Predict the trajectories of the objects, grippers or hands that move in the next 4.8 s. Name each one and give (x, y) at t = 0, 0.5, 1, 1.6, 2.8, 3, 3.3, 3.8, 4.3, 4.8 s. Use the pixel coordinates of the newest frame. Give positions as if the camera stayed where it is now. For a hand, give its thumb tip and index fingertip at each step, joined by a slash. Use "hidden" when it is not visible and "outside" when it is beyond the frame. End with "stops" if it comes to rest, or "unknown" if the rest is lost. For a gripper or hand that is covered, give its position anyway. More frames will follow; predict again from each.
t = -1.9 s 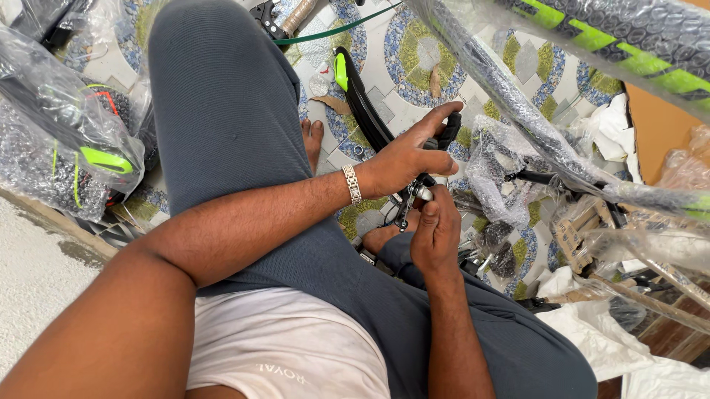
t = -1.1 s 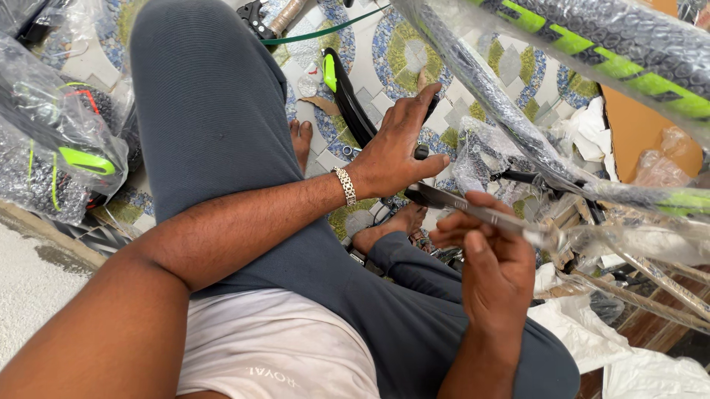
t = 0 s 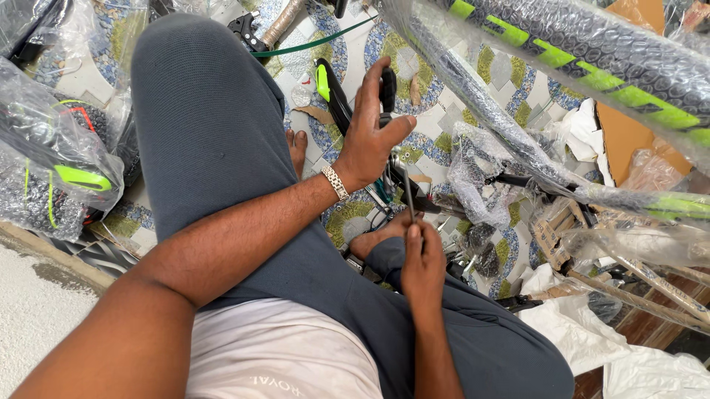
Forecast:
black bicycle brake caliper: (387, 127) (386, 130) (415, 181) (424, 216) (412, 179) (415, 168) (415, 164) (396, 178) (399, 194) (408, 252)
silver ring wrench: (407, 194) (428, 216) (515, 262) (615, 248) (522, 225) (401, 197) stops
black mudguard with neon green tip: (342, 113) (342, 113) (342, 113) (342, 113) (342, 113) (342, 113) (342, 113) (395, 139) (383, 110) (404, 138)
left hand: (412, 123)/(386, 59) (408, 131)/(402, 66) (423, 198)/(453, 156) (415, 240)/(438, 200) (421, 169)/(432, 139) (411, 140)/(425, 113) (406, 136)/(425, 111) (393, 134)/(414, 119) (410, 144)/(422, 136) (433, 206)/(449, 210)
right hand: (416, 227)/(407, 223) (417, 271)/(426, 244) (432, 268)/(438, 258) (497, 205)/(499, 203) (508, 202)/(478, 206) (386, 178)/(368, 192) (368, 189)/(373, 190) (403, 192)/(425, 164) (389, 181)/(386, 175) (414, 194)/(396, 194)

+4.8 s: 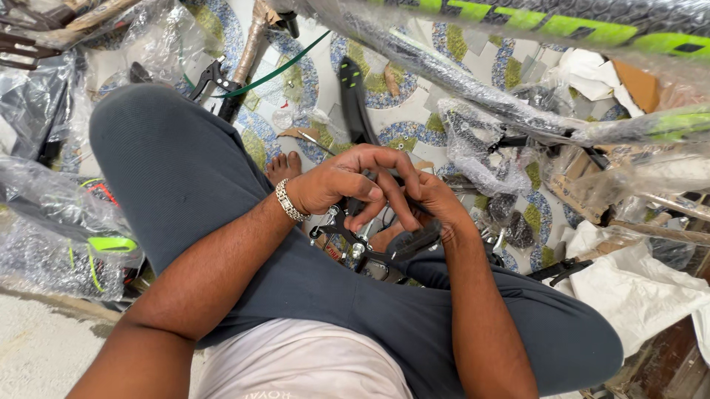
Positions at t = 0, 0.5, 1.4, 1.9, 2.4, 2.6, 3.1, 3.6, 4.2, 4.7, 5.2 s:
black bicycle brake caliper: (369, 244) (371, 229) (370, 215) (369, 189) (375, 168) (383, 166) (396, 159) (394, 151) (400, 142) (406, 128) (382, 148)
black mudguard with neon green tip: (361, 127) (391, 141) (386, 207) (382, 180) (389, 170) (397, 175) (407, 181) (408, 175) (405, 174) (412, 173) (435, 178)
left hand: (377, 190)/(407, 188) (383, 192)/(425, 177) (385, 123)/(393, 127) (373, 112)/(381, 122) (353, 96)/(362, 99) (321, 77)/(357, 93) (381, 131)/(366, 72) (395, 151)/(351, 61) (402, 158)/(334, 49) (388, 161)/(362, 55) (367, 155)/(366, 87)
right hand: (402, 180)/(389, 184) (391, 183)/(377, 189) (407, 209)/(381, 196) (397, 195)/(401, 173) (406, 180)/(408, 169) (410, 177)/(411, 166) (419, 171)/(420, 161) (418, 172)/(422, 160) (415, 177)/(418, 160) (412, 177)/(416, 164) (372, 191)/(407, 141)

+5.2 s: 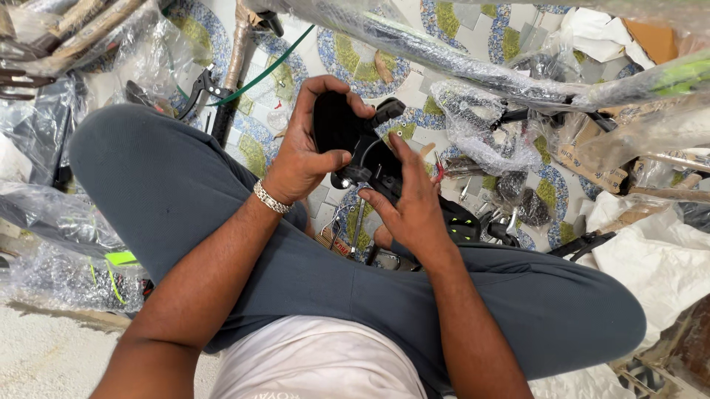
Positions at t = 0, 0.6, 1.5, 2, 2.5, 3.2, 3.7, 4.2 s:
black bicycle brake caliper: (366, 150) (362, 142) (358, 136) (380, 132) (398, 157) (395, 154) (386, 144) (370, 146)
black mudguard with neon green tip: (394, 177) (393, 180) (386, 168) (378, 181) (379, 192) (380, 188) (393, 184) (416, 208)
left hand: (350, 158)/(341, 91) (340, 184)/(334, 67) (317, 196)/(348, 64) (375, 160)/(347, 74) (387, 149)/(343, 81) (377, 174)/(368, 116) (382, 181)/(326, 84) (378, 201)/(361, 116)
right hand: (363, 193)/(392, 140) (357, 190)/(386, 133) (350, 190)/(386, 132) (362, 190)/(375, 157) (374, 180)/(387, 149) (369, 189)/(436, 118) (380, 169)/(428, 109) (354, 166)/(380, 121)

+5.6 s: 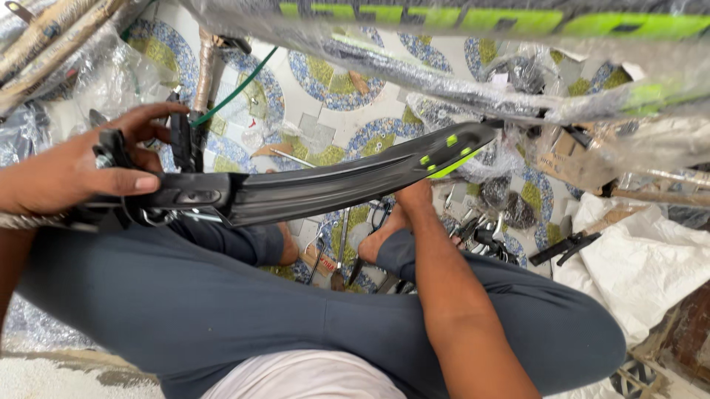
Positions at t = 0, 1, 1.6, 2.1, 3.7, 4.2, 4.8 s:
black bicycle brake caliper: (144, 177) (178, 199) (179, 237) (157, 245) hidden outside hidden
black mudguard with neon green tip: (294, 191) (399, 99) (408, 116) (398, 145) hidden hidden outside
left hand: (164, 186)/(185, 113) (134, 217)/(186, 102) (145, 281)/(161, 111) (118, 306)/(118, 107) unknown
right hand: (398, 176)/(403, 171) (349, 167)/(346, 153) (302, 247)/(309, 228) (290, 255)/(300, 226) (343, 113)/(366, 60) (289, 88)/outside (302, 100)/(311, 16)

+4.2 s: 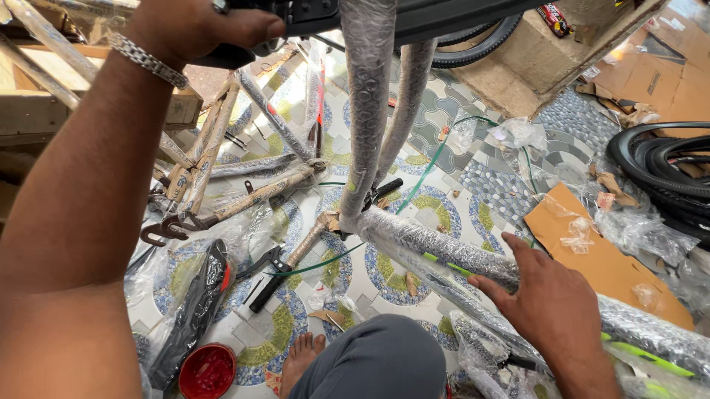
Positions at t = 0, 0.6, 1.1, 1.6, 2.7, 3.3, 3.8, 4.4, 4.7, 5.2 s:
black bicycle brake caliper: (261, 28) (306, 37) (358, 153) (348, 142) (355, 149) (348, 147) (347, 190) (386, 157) (401, 162) (402, 162)
black mudguard with neon green tip: (416, 17) (482, 110) (422, 222) (439, 211) (438, 216) (439, 208) (422, 244) (460, 209) (480, 205) (483, 205)
left hand: (269, 34)/(259, 19) (328, 82)/(329, 44) (339, 191)/(382, 124) (328, 181)/(352, 113) (343, 203)/(349, 114) (332, 205)/(339, 118) (355, 230)/(362, 150) (392, 191)/(390, 116) (404, 193)/(405, 117) (402, 193)/(412, 120)
right hand: (476, 276)/(513, 234) (466, 285)/(487, 245) (478, 303)/(503, 270) (505, 251)/(555, 230) (503, 261)/(539, 261) (516, 248)/(556, 245) (496, 293)/(533, 292) (580, 263)/(625, 262) (607, 263)/(662, 258) (627, 261)/(688, 262)

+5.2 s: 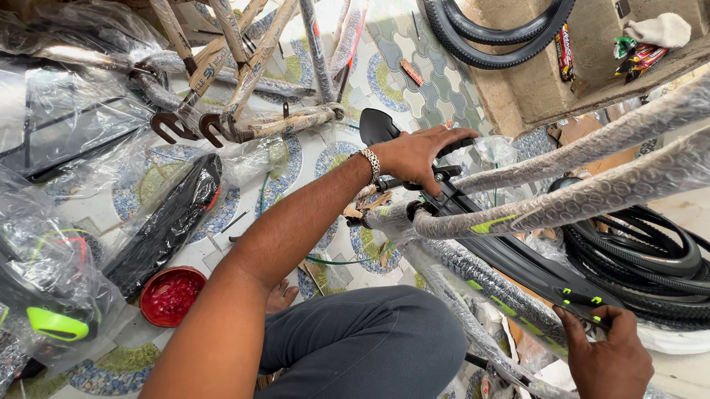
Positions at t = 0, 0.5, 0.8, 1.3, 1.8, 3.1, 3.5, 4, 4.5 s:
black bicycle brake caliper: (446, 168) (446, 167) (446, 167) (444, 166) (437, 163) (471, 137) (467, 140) (454, 144) (468, 160)
black mudguard with neon green tip: (488, 235) (492, 237) (492, 235) (498, 239) (498, 243) (524, 232) (513, 238) (467, 215) (472, 232)
left hand: (432, 197)/(475, 135) (429, 199)/(480, 131) (427, 200)/(480, 132) (424, 201)/(480, 135) (436, 205)/(465, 130) (476, 140)/(481, 111) (466, 149)/(477, 114) (436, 156)/(464, 115) (452, 172)/(480, 136)
right hand: (561, 314)/(599, 329) (566, 322)/(607, 339) (567, 318)/(607, 334) (583, 316)/(626, 331) (575, 315)/(617, 330) (573, 288)/(613, 291) (560, 299)/(600, 304) (391, 341)/(393, 325) (362, 292)/(367, 283)

